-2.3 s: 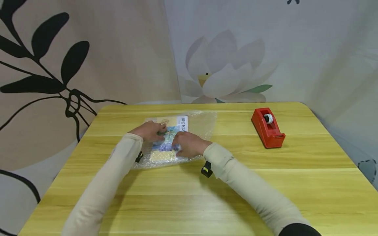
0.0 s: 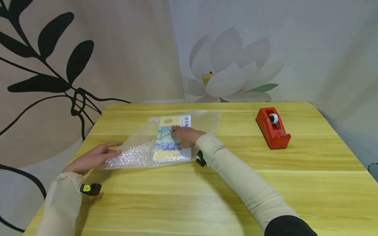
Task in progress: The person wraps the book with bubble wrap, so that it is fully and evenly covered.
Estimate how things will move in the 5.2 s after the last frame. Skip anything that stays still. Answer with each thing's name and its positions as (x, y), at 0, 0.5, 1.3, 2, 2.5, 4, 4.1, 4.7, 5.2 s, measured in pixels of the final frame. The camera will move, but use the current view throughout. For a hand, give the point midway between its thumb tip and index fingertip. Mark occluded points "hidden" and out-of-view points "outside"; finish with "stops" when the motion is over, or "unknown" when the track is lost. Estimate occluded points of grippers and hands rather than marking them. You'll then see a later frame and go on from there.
clear bubble wrap sheet: (167, 141) (166, 140) (181, 137) stops
left hand: (119, 147) (121, 150) (168, 143) (173, 152) (167, 145) (170, 142) (170, 143) unknown
right hand: (174, 137) (174, 138) (174, 139) (176, 137) (176, 138) (192, 124) (198, 122) (211, 121) (200, 127)

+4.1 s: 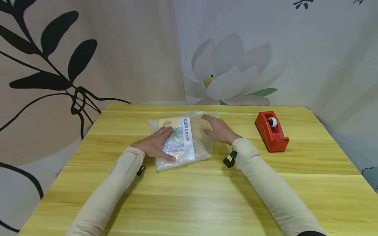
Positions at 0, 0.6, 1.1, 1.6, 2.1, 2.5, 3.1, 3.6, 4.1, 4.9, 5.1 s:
clear bubble wrap sheet: (182, 140) (182, 140) (180, 139) (176, 141) (174, 140) (173, 139) (173, 139) (174, 140) (174, 140) hidden hidden
right hand: (199, 123) (211, 123) (200, 129) (189, 128) (180, 138) (175, 145) (174, 146) (178, 142) (211, 129) (281, 138) (278, 137)

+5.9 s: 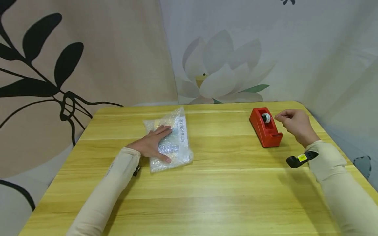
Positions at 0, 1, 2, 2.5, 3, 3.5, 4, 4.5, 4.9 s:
strip of clear tape: (273, 117) (278, 117) (275, 132) (281, 128) (278, 137) (276, 137) (270, 143) (235, 145) (203, 146)
right hand: (271, 117) (278, 119) (277, 137) (281, 132) (274, 140) (276, 138) (266, 146) (235, 151) (207, 148)

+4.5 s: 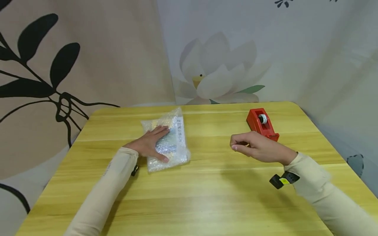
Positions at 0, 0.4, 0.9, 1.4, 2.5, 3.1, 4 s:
strip of clear tape: (231, 146) (199, 146) (181, 139) (172, 137) (168, 134) stops
right hand: (231, 151) (203, 148) (183, 142) (172, 139) (169, 139) (169, 139) (172, 140)

